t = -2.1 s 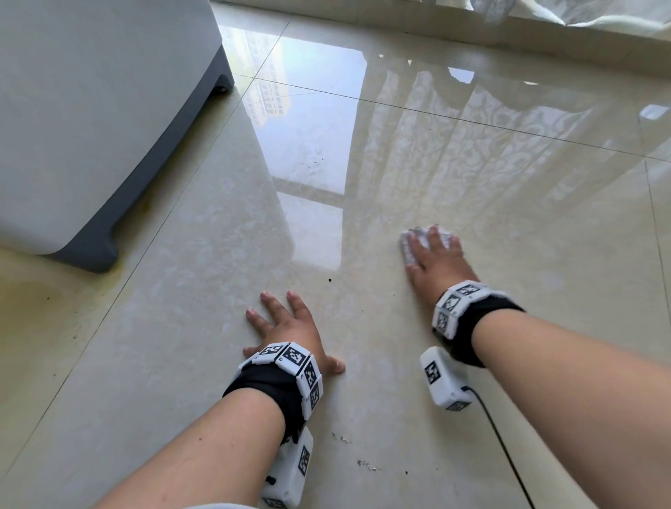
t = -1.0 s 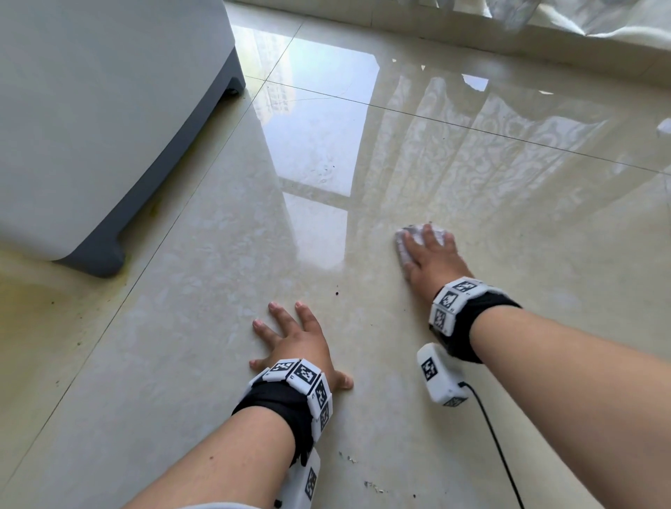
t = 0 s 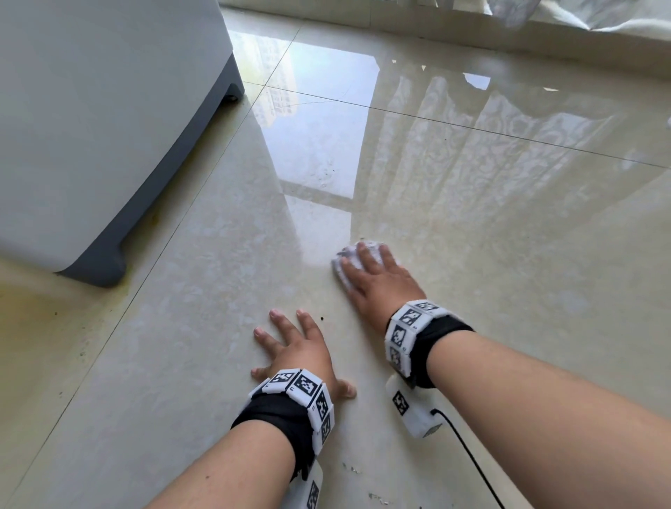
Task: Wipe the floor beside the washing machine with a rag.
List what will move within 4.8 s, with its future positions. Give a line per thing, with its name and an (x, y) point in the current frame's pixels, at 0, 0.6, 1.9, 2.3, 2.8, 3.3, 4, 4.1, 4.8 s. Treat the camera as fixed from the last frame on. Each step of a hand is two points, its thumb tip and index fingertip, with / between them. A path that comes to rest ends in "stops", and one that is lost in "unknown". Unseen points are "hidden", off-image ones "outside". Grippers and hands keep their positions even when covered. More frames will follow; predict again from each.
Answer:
small white-grey rag: (359, 261) (348, 260) (291, 244) (330, 177) (351, 146) (357, 139) (408, 154) (412, 154) (396, 175)
left hand: (352, 390)/(296, 310) (337, 366)/(278, 294) (315, 305)/(230, 258) (328, 299)/(233, 266) (362, 288)/(255, 267) (367, 263)/(268, 236) (337, 215)/(310, 202) (338, 207)/(316, 194) (293, 162)/(268, 141)
right hand: (346, 278)/(339, 251) (334, 275)/(328, 248) (291, 276)/(268, 252) (330, 193)/(313, 170) (349, 166)/(326, 141) (363, 162)/(335, 136) (400, 172)/(390, 148) (403, 172)/(395, 148) (386, 189)/(382, 167)

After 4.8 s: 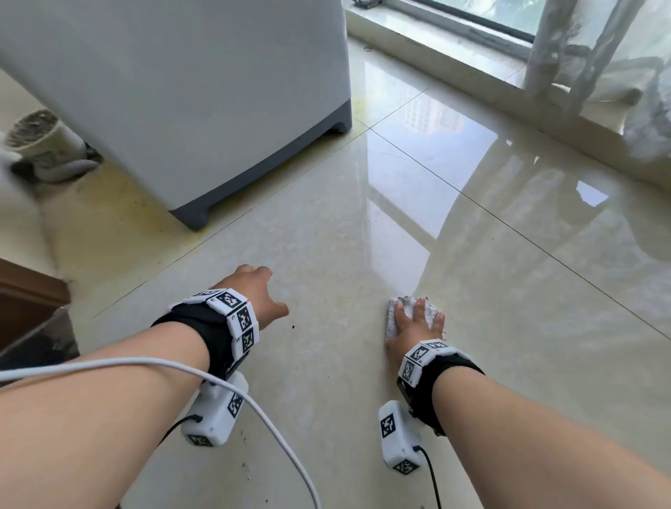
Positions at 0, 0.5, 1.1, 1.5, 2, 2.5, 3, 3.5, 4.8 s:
small white-grey rag: (412, 316) (419, 305) (407, 285) (423, 260) (395, 251) (379, 255) (427, 235) (324, 264) (341, 275)
left hand: (285, 301)/(266, 266) (304, 309)/(282, 273) (300, 325)/(260, 274) (304, 341)/(251, 279) (309, 355)/(254, 292) (304, 357)/(250, 294) (311, 359)/(255, 295) (315, 361)/(259, 296) (354, 388)/(297, 314)
right hand: (395, 333)/(398, 300) (403, 318)/(409, 289) (385, 298)/(392, 267) (403, 274)/(412, 244) (376, 265)/(376, 235) (370, 263)/(367, 237) (409, 245)/(413, 218) (316, 280)/(306, 254) (328, 291)/(321, 270)

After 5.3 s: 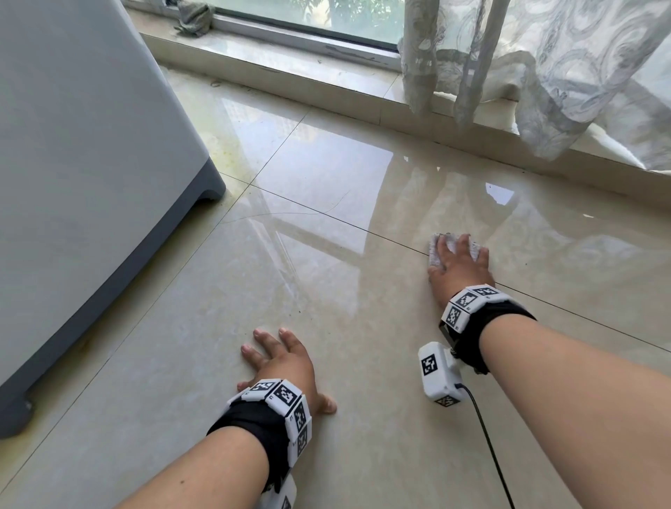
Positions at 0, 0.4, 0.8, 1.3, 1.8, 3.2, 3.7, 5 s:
small white-grey rag: (454, 253) (332, 290) (409, 269) (461, 273) (320, 309) (445, 265) (361, 289) (296, 300)
left hand: (333, 402)/(277, 328) (325, 404)/(268, 329) (307, 395)/(250, 325) (294, 379)/(237, 316) (303, 368)/(248, 303) (300, 364)/(248, 299) (294, 372)/(240, 307) (273, 401)/(212, 333)
right hand: (434, 262)/(439, 235) (321, 312)/(310, 284) (398, 278)/(397, 249) (439, 281)/(450, 254) (307, 330)/(299, 299) (424, 276)/(433, 248) (348, 311)/(341, 276) (283, 328)/(271, 292)

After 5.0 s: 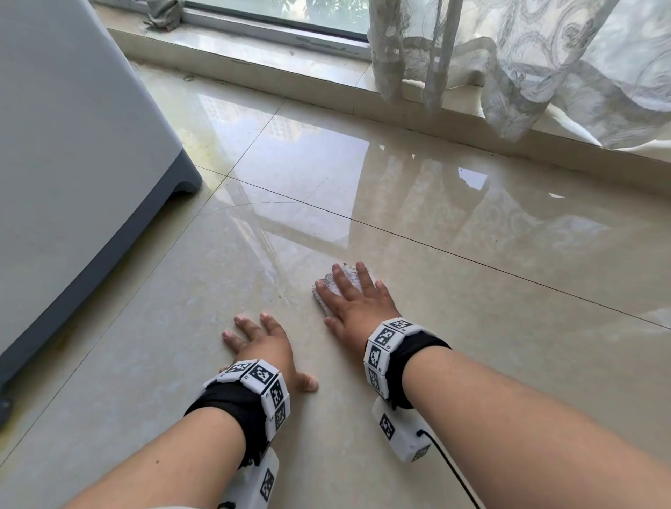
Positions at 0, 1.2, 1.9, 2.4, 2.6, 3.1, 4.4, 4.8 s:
small white-grey rag: (342, 287) (290, 289) (359, 259) (301, 287) (277, 303) (323, 268) (309, 247) (394, 221)
left hand: (314, 382)/(257, 311) (289, 381)/(228, 316) (296, 347)/(241, 289) (275, 331)/(238, 282) (255, 332)/(208, 279) (250, 335)/(200, 275) (250, 341)/(204, 277) (275, 344)/(229, 278)
right hand: (328, 313)/(318, 277) (279, 316)/(267, 282) (340, 275)/(340, 245) (284, 312)/(277, 277) (264, 331)/(251, 298) (307, 287)/(305, 254) (298, 264)/(295, 233) (372, 235)/(380, 209)

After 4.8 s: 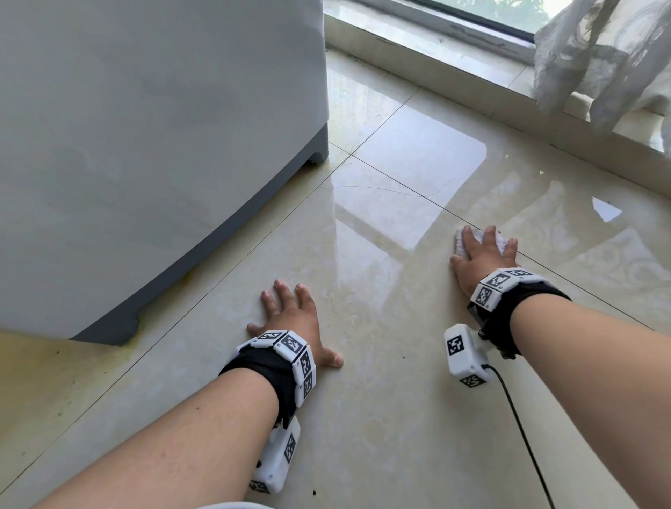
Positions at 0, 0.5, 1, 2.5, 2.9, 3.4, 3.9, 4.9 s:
small white-grey rag: (480, 246) (377, 284) (454, 255) (465, 299) (506, 314) (396, 371) (488, 358) (436, 374)
left hand: (339, 362)/(297, 284) (362, 391)/(318, 304) (370, 396)/(325, 307) (372, 380)/(329, 295) (383, 390)/(338, 301) (362, 411)/(317, 318) (349, 415)/(305, 325) (328, 393)/(288, 311)
right hand: (452, 257)/(465, 229) (363, 306)/(353, 269) (438, 270)/(443, 236) (445, 318)/(444, 278) (476, 328)/(483, 288) (384, 401)/(371, 352) (465, 377)/(466, 331) (419, 402)/(411, 352)

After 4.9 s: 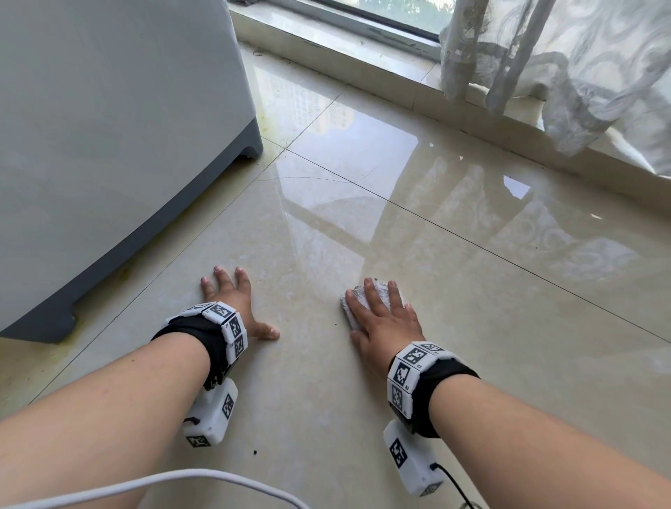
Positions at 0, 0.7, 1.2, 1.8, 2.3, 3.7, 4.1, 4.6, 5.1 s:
small white-grey rag: (369, 302) (460, 298) (393, 297) (492, 294) (418, 292) (315, 308) (403, 268) (426, 247) (335, 269)
left hand: (278, 332)/(236, 265) (313, 355)/(309, 286) (336, 346)/(333, 273) (345, 349)/(343, 276) (340, 342)/(338, 270) (247, 352)/(236, 284) (254, 348)/(241, 280) (270, 347)/(259, 277) (309, 336)/(302, 266)
right hand: (355, 326)/(348, 287) (437, 312)/(445, 277) (378, 317)/(369, 280) (465, 306)/(473, 273) (398, 313)/(389, 277) (313, 331)/(292, 303) (391, 283)/(390, 251) (406, 260)/(409, 229) (323, 290)/(311, 260)

